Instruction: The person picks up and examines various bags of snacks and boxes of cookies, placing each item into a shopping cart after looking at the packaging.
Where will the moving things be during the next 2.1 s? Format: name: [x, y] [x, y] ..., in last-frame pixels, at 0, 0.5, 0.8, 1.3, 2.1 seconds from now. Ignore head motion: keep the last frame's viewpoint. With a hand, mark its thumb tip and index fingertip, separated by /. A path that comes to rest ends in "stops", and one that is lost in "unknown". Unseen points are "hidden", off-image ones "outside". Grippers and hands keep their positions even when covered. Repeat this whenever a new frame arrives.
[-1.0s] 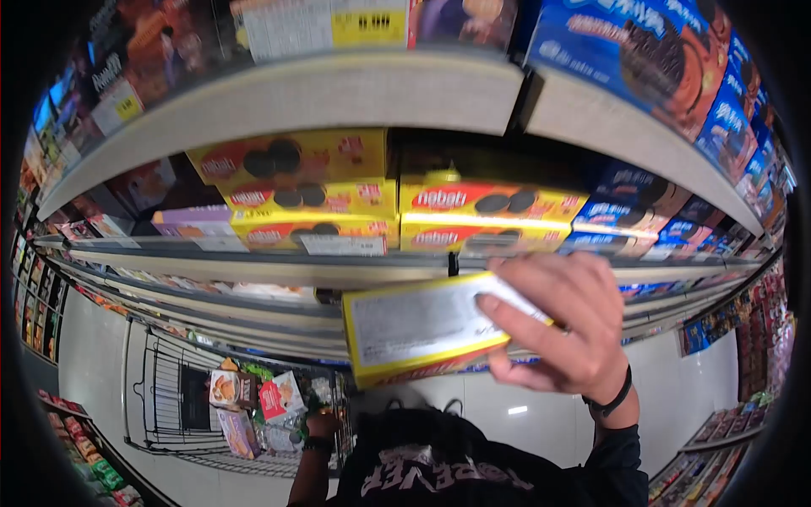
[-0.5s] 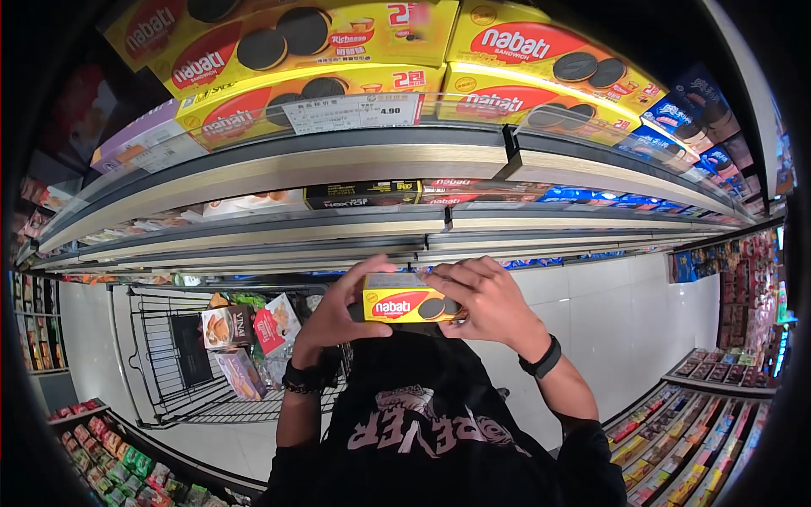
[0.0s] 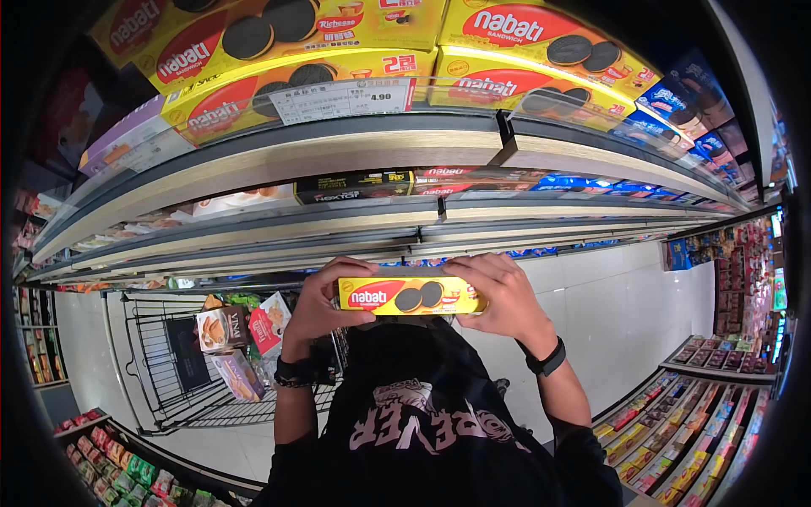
yellow Nabati cookie box: [411, 294] [414, 303] [425, 302] [426, 311] [422, 318]
left hand: [374, 320]/[374, 277] [373, 329]/[370, 279] [377, 316]/[373, 262] [380, 316]/[385, 277] [369, 302]/[380, 285]
right hand: [464, 314]/[450, 269] [470, 322]/[468, 278] [469, 322]/[484, 276] [487, 311]/[485, 288] [467, 339]/[479, 295]

